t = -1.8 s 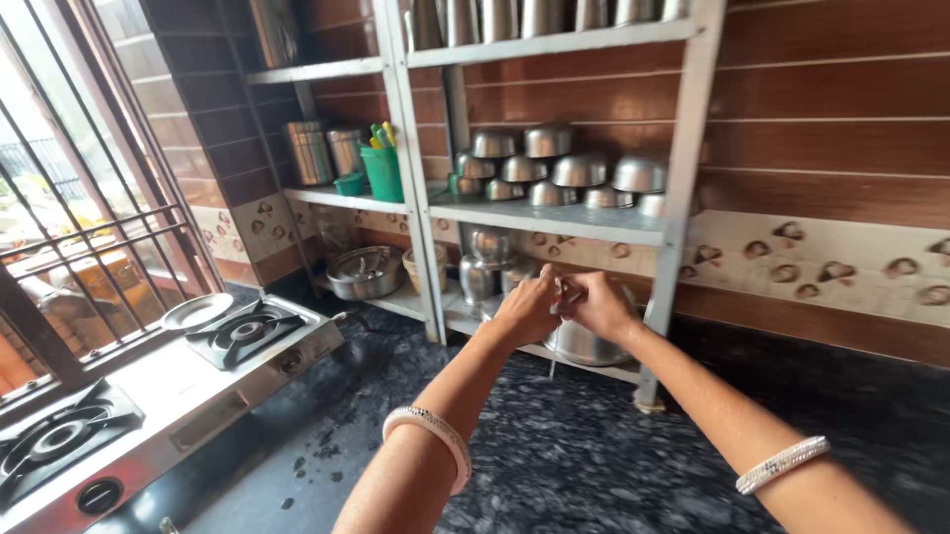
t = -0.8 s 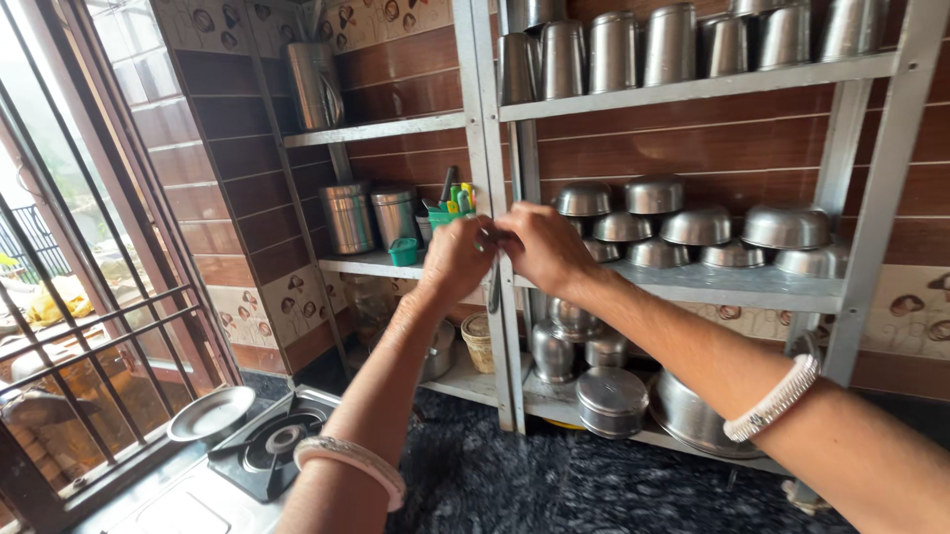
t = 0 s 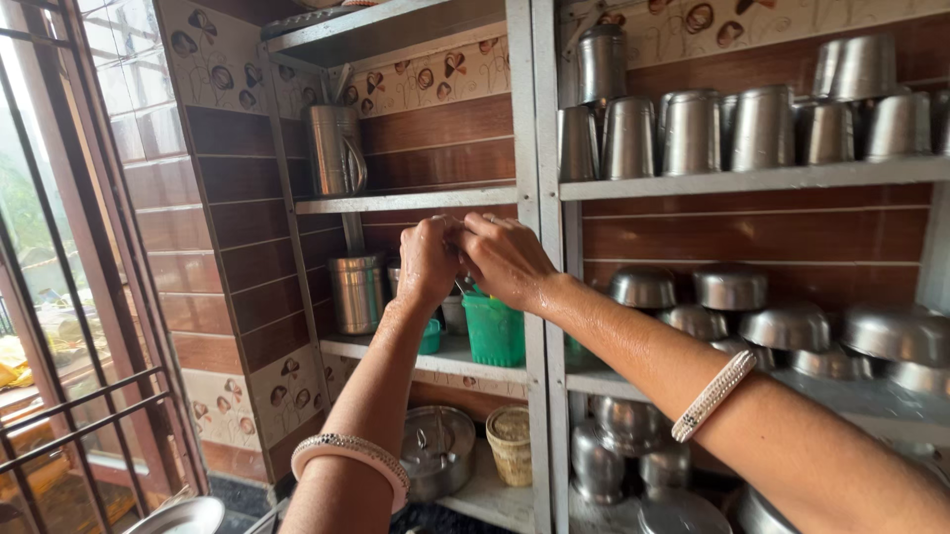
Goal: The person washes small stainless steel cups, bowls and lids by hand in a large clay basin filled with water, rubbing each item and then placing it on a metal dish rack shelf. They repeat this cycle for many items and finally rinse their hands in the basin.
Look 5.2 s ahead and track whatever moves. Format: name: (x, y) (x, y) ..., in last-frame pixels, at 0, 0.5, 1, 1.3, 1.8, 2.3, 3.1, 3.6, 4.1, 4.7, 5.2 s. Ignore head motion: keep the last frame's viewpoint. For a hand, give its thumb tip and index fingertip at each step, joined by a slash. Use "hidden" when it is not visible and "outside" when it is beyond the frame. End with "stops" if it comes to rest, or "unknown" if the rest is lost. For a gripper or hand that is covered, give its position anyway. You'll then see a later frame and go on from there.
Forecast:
left hand: (454, 250)/(460, 229) (444, 264)/(451, 248) (449, 275)/(449, 260) (441, 276)/(451, 265) (444, 281)/(456, 267) (487, 299)/(493, 277) (711, 367)/(709, 335) (904, 411)/(906, 368) outside outside outside
right hand: (470, 258)/(458, 244) (450, 271)/(445, 256) (455, 280)/(448, 270) (474, 279)/(453, 278) (476, 283)/(459, 276) (532, 295)/(502, 275) (766, 383)/(756, 357) outside outside outside outside

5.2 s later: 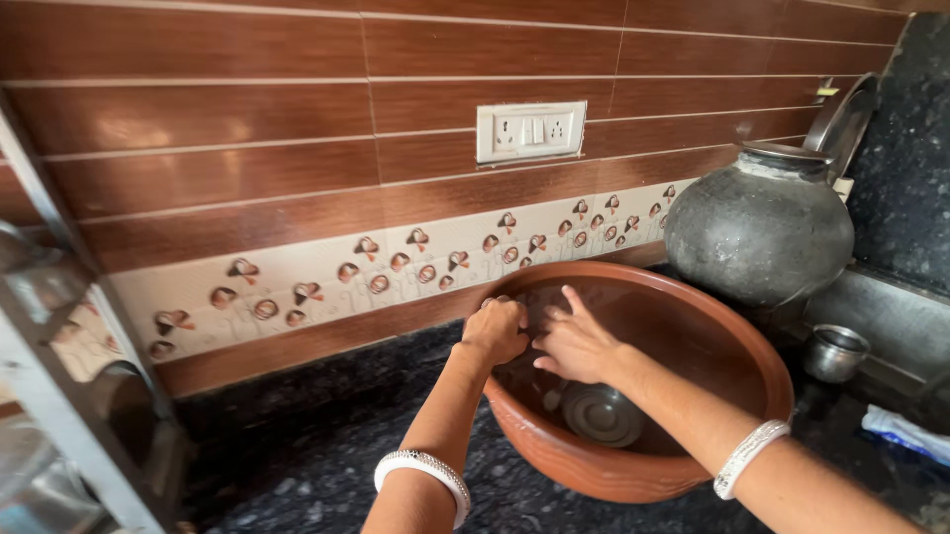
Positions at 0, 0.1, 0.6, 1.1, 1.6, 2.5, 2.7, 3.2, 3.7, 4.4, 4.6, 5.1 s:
steel spoon: (554, 396) (554, 396) (554, 396) (554, 396) hidden hidden hidden hidden (560, 300) (575, 299) (580, 297) (610, 287)
left hand: (519, 341)/(522, 328) (528, 348)/(527, 333) (546, 364)/(542, 347) (528, 367)/(516, 348) (532, 366)/(525, 352) (534, 395)/(518, 379) (535, 394)/(521, 382) (524, 368)/(519, 361) (545, 314)/(535, 313) (553, 294)/(545, 303) (565, 292)/(554, 303) (578, 249)/(559, 271)
right hand: (541, 367)/(539, 349) (546, 370)/(539, 351) (568, 356)/(566, 358) (560, 350)/(529, 340) (540, 368)/(527, 360) (541, 380)/(531, 378) (538, 378)/(535, 380) (554, 370)/(535, 361) (562, 306)/(560, 303) (566, 327)/(554, 296) (563, 316)/(551, 294) (567, 280)/(558, 275)

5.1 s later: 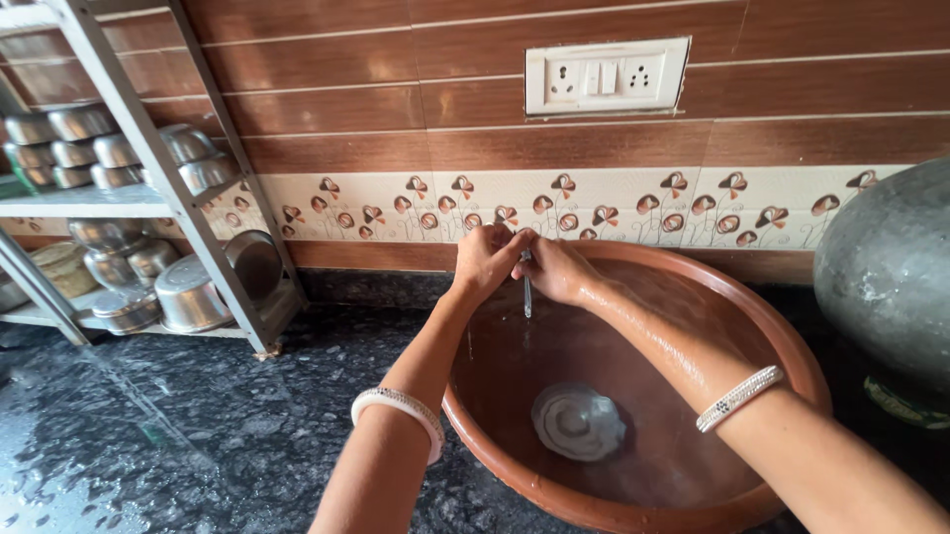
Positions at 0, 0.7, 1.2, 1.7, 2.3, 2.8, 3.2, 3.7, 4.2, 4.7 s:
steel spoon: (527, 283) (416, 296) (326, 306) (82, 356) outside outside outside outside outside outside
left hand: (528, 233)/(515, 252) (515, 231)/(509, 247) (342, 257)/(334, 256) (133, 316)/(119, 309) (20, 295)/(21, 284) outside outside outside outside outside
right hand: (521, 265)/(515, 256) (520, 250)/(509, 242) (335, 276)/(334, 264) (125, 325)/(104, 309) (2, 301)/outside outside outside outside outside outside

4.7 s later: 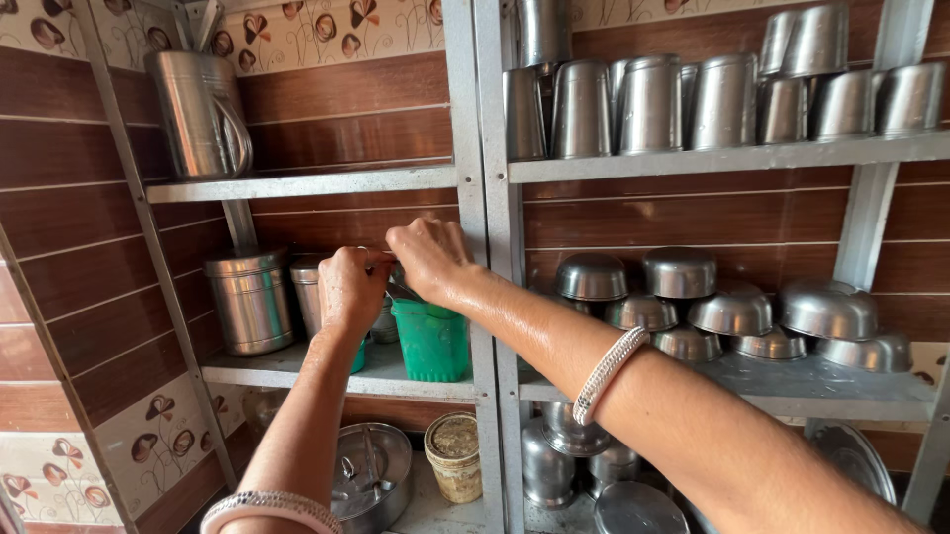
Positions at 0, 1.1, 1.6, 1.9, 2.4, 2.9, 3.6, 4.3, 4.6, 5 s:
left hand: (384, 262)/(390, 257) (385, 281)/(383, 268) (439, 316)/(439, 296) (502, 353)/(492, 329) (660, 379)/(643, 349) (912, 404)/(887, 358) outside outside outside outside
right hand: (416, 254)/(410, 258) (399, 280)/(409, 270) (458, 322)/(455, 316) (536, 355)/(527, 340) (704, 388)/(698, 372) outside outside outside outside outside

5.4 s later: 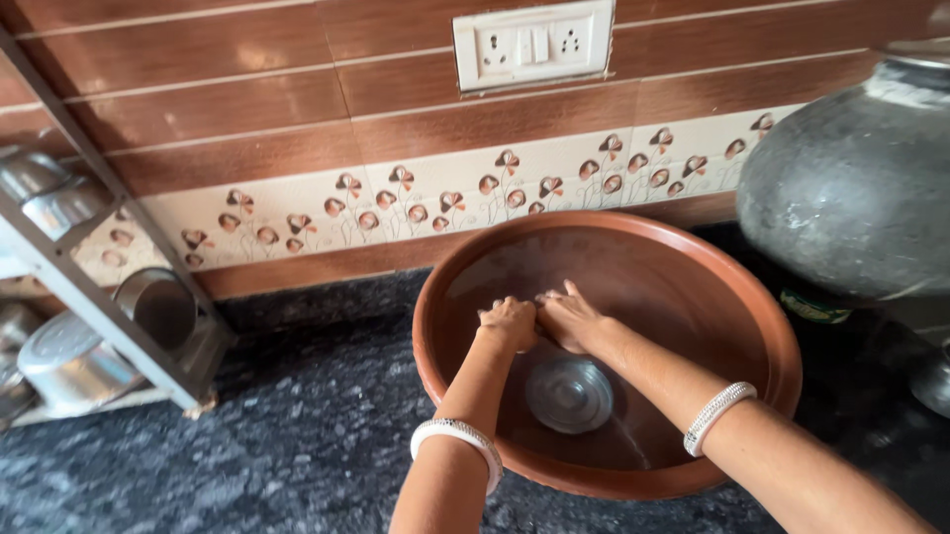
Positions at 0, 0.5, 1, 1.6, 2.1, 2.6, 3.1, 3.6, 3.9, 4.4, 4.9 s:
small round steel lid: (568, 393) (568, 393) (568, 393) (568, 393) (568, 393) (546, 327) (546, 299) (540, 276) (543, 272) (531, 263) (539, 276)
left hand: (536, 335)/(529, 323) (530, 328)/(523, 306) (523, 335)/(519, 321) (531, 360)/(524, 347) (531, 359)/(523, 348) (553, 336)/(532, 295) (552, 333)/(537, 310) (539, 299)/(521, 300) (545, 283)/(528, 280) (524, 256)/(500, 246) (524, 257)/(499, 254)
right hand: (538, 328)/(533, 320) (546, 314)/(538, 309) (537, 329)/(536, 328) (557, 356)/(543, 349) (543, 329)/(552, 338) (555, 318)/(546, 299) (550, 284)/(555, 280) (554, 260)/(551, 260) (557, 256)/(554, 248) (562, 310)/(543, 236) (567, 294)/(536, 256)

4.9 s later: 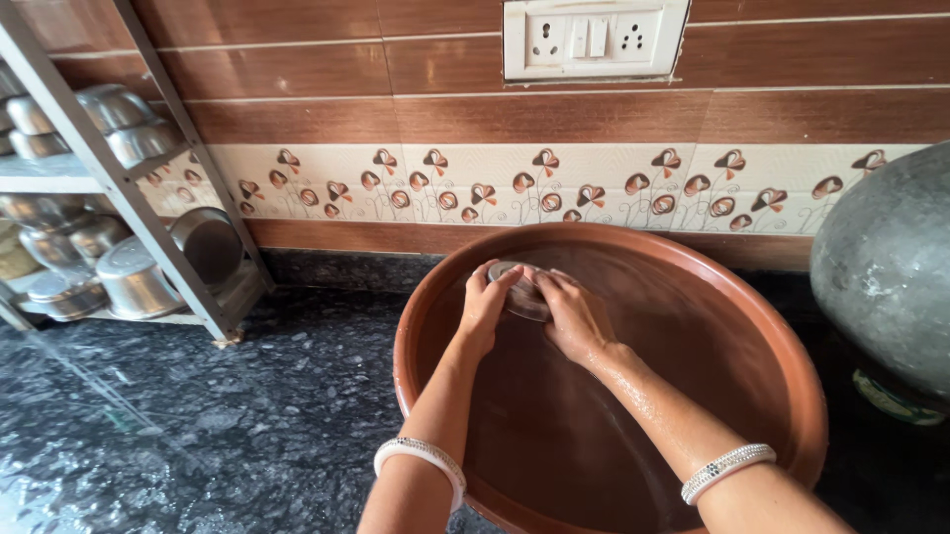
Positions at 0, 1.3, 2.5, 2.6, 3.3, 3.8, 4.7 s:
small round steel lid: (521, 291) (522, 283) (34, 395) (10, 398) outside outside outside
left hand: (517, 268)/(501, 259) (525, 298)/(477, 252) (69, 416)/(48, 344) (42, 421)/(26, 347) outside outside outside
right hand: (559, 318)/(533, 270) (552, 293)/(520, 258) (88, 441)/(98, 343) (64, 447)/(78, 344) outside outside outside

